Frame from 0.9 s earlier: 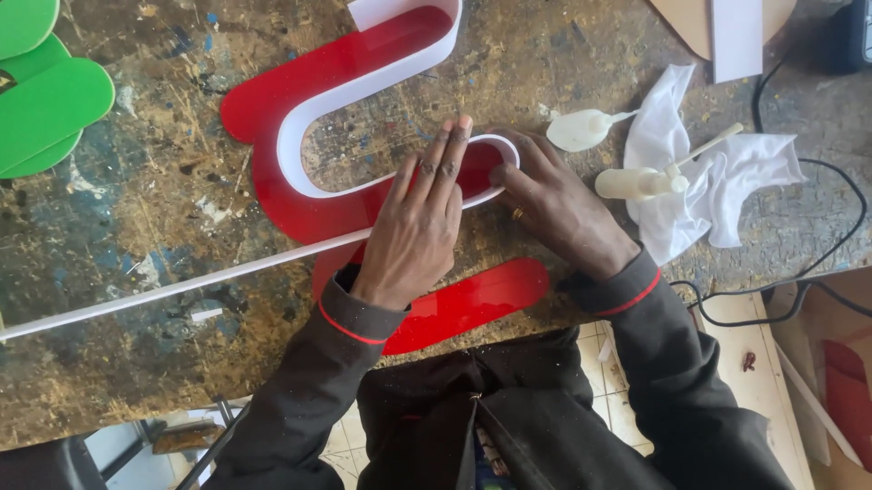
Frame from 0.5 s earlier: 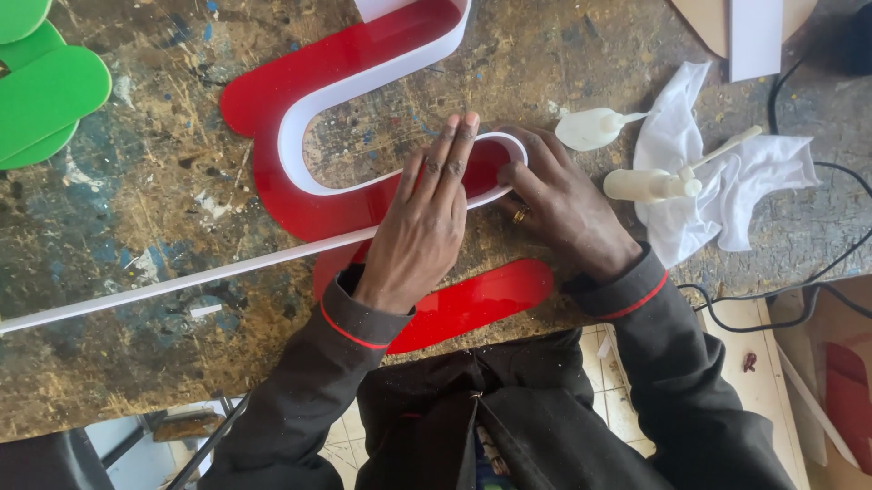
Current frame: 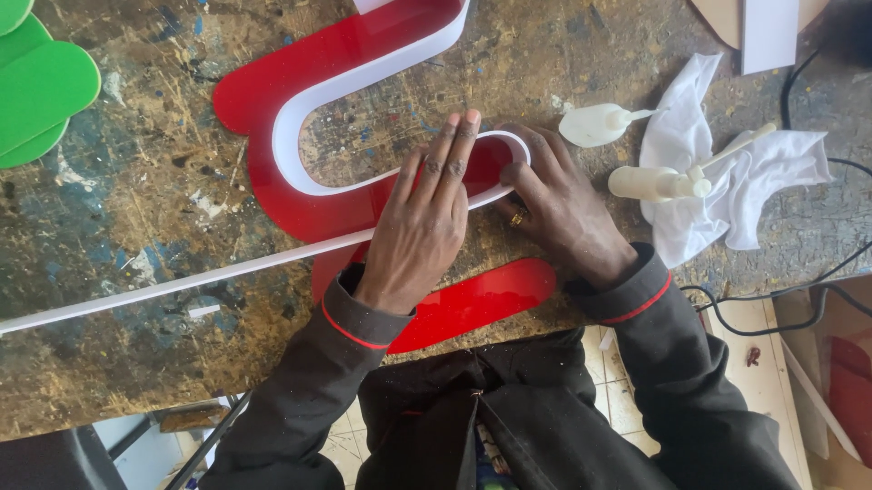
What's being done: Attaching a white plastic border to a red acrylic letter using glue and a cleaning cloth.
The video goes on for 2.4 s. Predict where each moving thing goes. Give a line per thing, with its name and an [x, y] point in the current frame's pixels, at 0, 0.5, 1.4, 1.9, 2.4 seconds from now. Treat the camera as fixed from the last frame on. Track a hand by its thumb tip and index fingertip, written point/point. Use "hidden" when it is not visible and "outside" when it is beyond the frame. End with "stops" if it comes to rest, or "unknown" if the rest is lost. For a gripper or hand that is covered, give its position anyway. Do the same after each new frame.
left hand: [461, 181]/[463, 144] [451, 176]/[462, 137] [455, 175]/[452, 172] [457, 179]/[452, 185] [458, 179]/[454, 180]
right hand: [490, 191]/[498, 161] [505, 205]/[506, 161] [499, 191]/[493, 153] [500, 195]/[501, 184] [505, 193]/[501, 176]

